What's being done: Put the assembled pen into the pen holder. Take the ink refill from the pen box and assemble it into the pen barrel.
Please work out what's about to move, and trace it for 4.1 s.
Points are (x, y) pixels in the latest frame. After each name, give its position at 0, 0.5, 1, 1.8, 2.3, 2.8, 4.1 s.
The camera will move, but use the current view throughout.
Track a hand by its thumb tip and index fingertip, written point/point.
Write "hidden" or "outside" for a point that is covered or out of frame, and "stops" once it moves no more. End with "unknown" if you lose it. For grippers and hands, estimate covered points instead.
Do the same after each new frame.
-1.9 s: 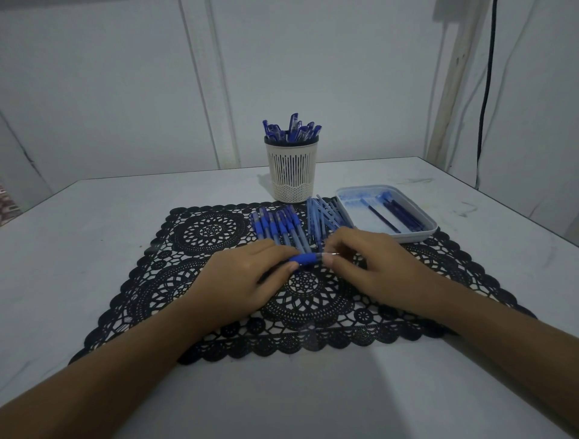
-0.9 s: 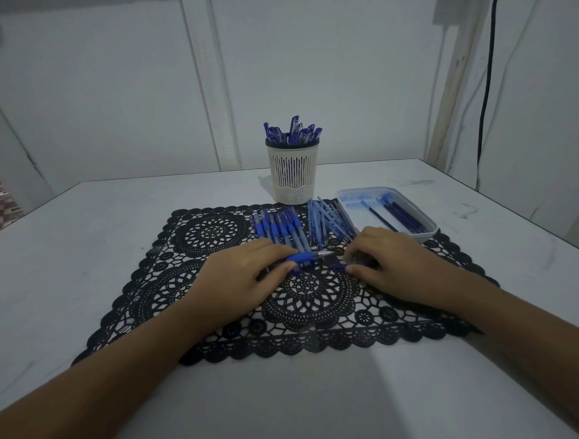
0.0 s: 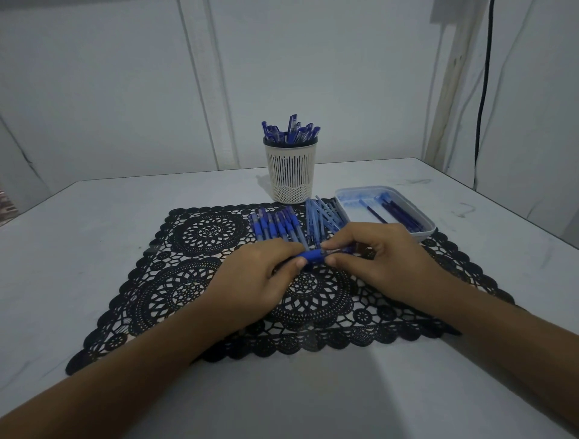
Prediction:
blue grip pen: (308, 258) (257, 203) (274, 68) hidden hidden hidden hidden
blue grip pen: (258, 232) (258, 232) (258, 232) (258, 232) (263, 240) (236, 249) (314, 261)
clear blue pen cap: (338, 251) (272, 183) (266, 28) hidden hidden hidden hidden
left hand: (305, 257)/(312, 249) (265, 207)/(264, 201) (273, 59)/(271, 60) (283, 100)/(284, 90) (265, 230)/(252, 232) (247, 240)/(246, 224) (318, 264)/(319, 264)
right hand: (324, 258)/(318, 247) (320, 252)/(313, 217) (317, 259)/(306, 229) (318, 260)/(306, 231) (318, 263)/(309, 229) (319, 263)/(309, 228) (326, 269)/(324, 265)

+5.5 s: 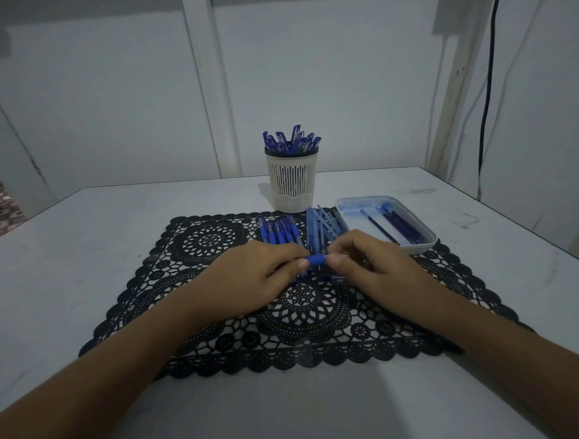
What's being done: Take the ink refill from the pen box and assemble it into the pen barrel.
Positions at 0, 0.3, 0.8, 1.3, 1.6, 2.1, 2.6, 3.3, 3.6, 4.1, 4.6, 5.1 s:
blue grip pen: (309, 262) (306, 263) (306, 264) (293, 257) (284, 253) (285, 250) (298, 254) (270, 241) stops
dark blue ink refill: (380, 227) (380, 227) (380, 227) (380, 227) (380, 227) (380, 227) (380, 227) (377, 224) (376, 223) (375, 222) (351, 203) (330, 236)
empty clear ink refill: hidden hidden hidden hidden hidden hidden (323, 249) (332, 219) (308, 229) hidden hidden hidden
silver pen tip: hidden hidden (335, 263) (345, 246) hidden hidden hidden hidden hidden hidden hidden hidden
left hand: (307, 259)/(315, 262) (306, 261)/(315, 260) (306, 262)/(312, 261) (292, 255)/(301, 257) (284, 251)/(290, 254) (284, 250)/(290, 252) (298, 253)/(305, 256) (268, 243)/(272, 237) (270, 246)/(275, 239) stops
right hand: (327, 258)/(327, 260) (325, 261)/(326, 256) (322, 273)/(325, 255) (337, 252)/(336, 244) (330, 289)/(318, 283) (325, 284)/(315, 269) (324, 251)/(319, 249) (345, 224)/(345, 223) (338, 246)/(328, 234) (380, 225)/(393, 235) (368, 209)/(360, 201) (354, 240)/(343, 236)

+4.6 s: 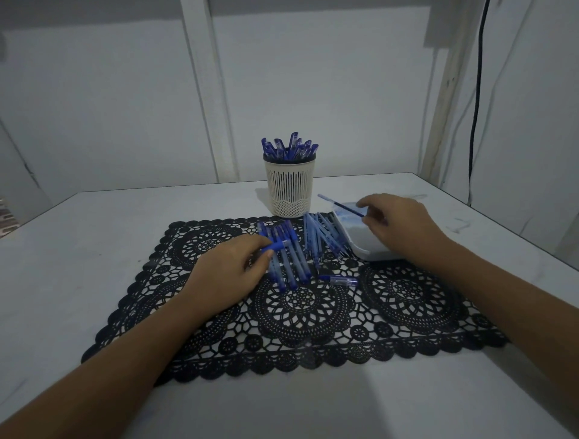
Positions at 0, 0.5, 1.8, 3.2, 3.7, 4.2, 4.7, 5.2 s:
blue grip pen: (271, 248) (271, 247) (295, 260) (303, 265) (305, 265) (307, 265) (297, 260) (298, 262)
clear blue pen cap: (339, 281) (339, 281) (339, 281) (339, 281) (339, 281) (339, 281) (333, 275) (343, 261)
dark blue ink refill: (348, 209) (329, 241) hidden hidden hidden hidden hidden hidden
silver pen tip: hidden hidden hidden (335, 262) (335, 260) (333, 261) (322, 256) (326, 259)
left hand: (271, 250)/(275, 243) (273, 250)/(277, 244) (299, 260)/(302, 255) (308, 266)/(311, 259) (310, 265)/(313, 260) (310, 264)/(315, 258) (300, 262)/(304, 254) (302, 263)/(306, 258)
right hand: (365, 215)/(357, 207) (352, 245)/(341, 241) (326, 256)/(315, 244) (324, 263)/(325, 264) (326, 261)/(327, 259) (329, 260)/(330, 267) (331, 276)/(331, 267) (328, 267)/(326, 258)

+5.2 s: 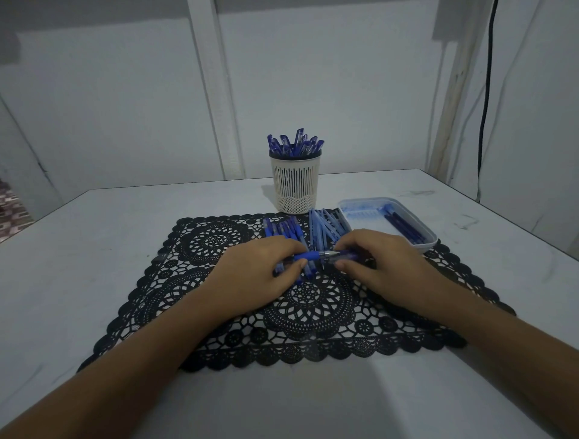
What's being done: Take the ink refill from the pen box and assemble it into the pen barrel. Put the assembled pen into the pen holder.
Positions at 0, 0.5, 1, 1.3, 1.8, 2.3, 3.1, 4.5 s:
blue grip pen: (303, 257) (307, 258) (312, 261) (286, 234) (262, 80) (298, 134) hidden hidden
blue grip pen: (268, 230) (268, 230) (268, 230) (268, 230) (268, 230) (268, 230) (272, 243) (306, 275)
clear blue pen cap: (347, 256) (340, 254) (339, 259) (313, 227) (241, 38) hidden hidden hidden
left hand: (306, 258)/(311, 253) (309, 261)/(311, 255) (313, 261)/(313, 271) (290, 236)/(293, 230) (261, 67)/(259, 68) (294, 133)/(296, 123) (270, 238)/(267, 233) (302, 273)/(304, 272)
right hand: (332, 262)/(330, 253) (331, 259)/(328, 250) (329, 264)/(323, 251) (321, 258)/(320, 217) (321, 262)/(313, 233) (322, 264)/(312, 237) (321, 266)/(312, 242) (323, 274)/(328, 277)

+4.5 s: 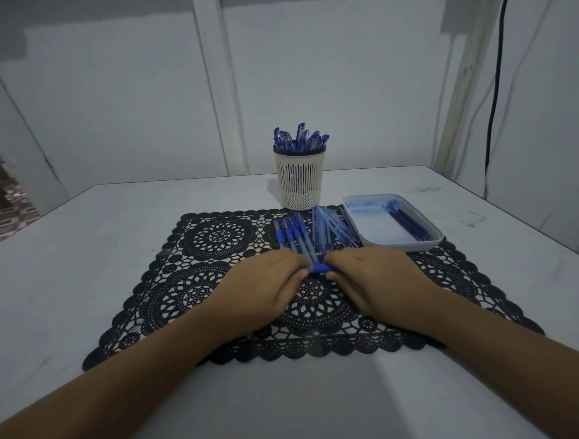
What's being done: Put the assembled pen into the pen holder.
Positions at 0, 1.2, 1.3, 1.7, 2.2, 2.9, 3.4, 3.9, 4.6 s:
clear blue pen cap: hidden (350, 268) (344, 252) (352, 266) stops
silver pen tip: hidden hidden hidden (337, 248) (342, 260) (340, 260) (341, 260) (339, 258) hidden
left hand: (306, 269)/(308, 268) (305, 267)/(304, 264) (296, 262)/(296, 258) (293, 260)/(294, 255) (304, 269)/(314, 262) (299, 268)/(307, 264) (300, 269)/(306, 265) (298, 267)/(305, 263) (290, 258)/(296, 254)
right hand: (327, 270)/(332, 273) (324, 269)/(323, 260) (341, 251)/(333, 248) (348, 242)/(334, 233) (336, 255)/(342, 264) (336, 261)/(335, 262) (335, 253)/(334, 262) (337, 256)/(333, 254) (338, 278)/(324, 261)

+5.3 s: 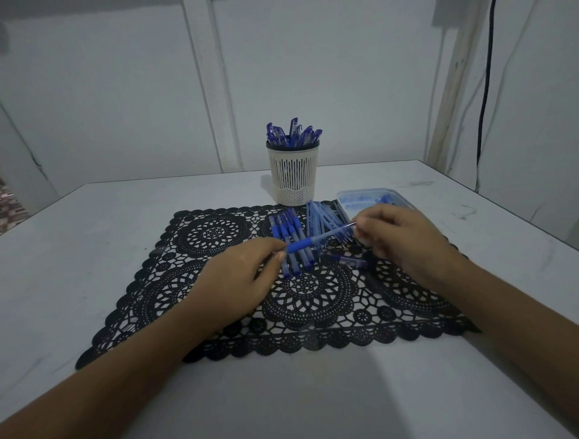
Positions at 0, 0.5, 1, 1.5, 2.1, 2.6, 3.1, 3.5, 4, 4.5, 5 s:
blue grip pen: (292, 247) (284, 245) (286, 248) (287, 248) (285, 245) (285, 243) (284, 241) (282, 240) (283, 243) (296, 253) (299, 252)
dark blue ink refill: hidden hidden hidden hidden (360, 196) (345, 231) (345, 231) (344, 230) (343, 233) (331, 244) hidden
empty clear ink refill: (336, 231) (329, 211) hidden hidden hidden hidden hidden hidden hidden hidden hidden
left hand: (286, 251)/(291, 247) (275, 251)/(281, 250) (277, 253)/(284, 253) (277, 253)/(284, 254) (276, 247)/(283, 251) (275, 250)/(283, 250) (274, 248)/(282, 247) (274, 245)/(281, 247) (275, 248)/(282, 248) (287, 258)/(292, 253) (289, 255)/(294, 251)
right hand: (354, 219)/(350, 227) (350, 221)/(346, 223) (379, 195)/(375, 195) (394, 217)/(397, 218) (381, 203)/(372, 199) (365, 233)/(358, 231) (368, 235)/(359, 230) (368, 236)/(359, 230) (369, 238)/(360, 233) (357, 238)/(344, 235) (340, 238)/(334, 238)

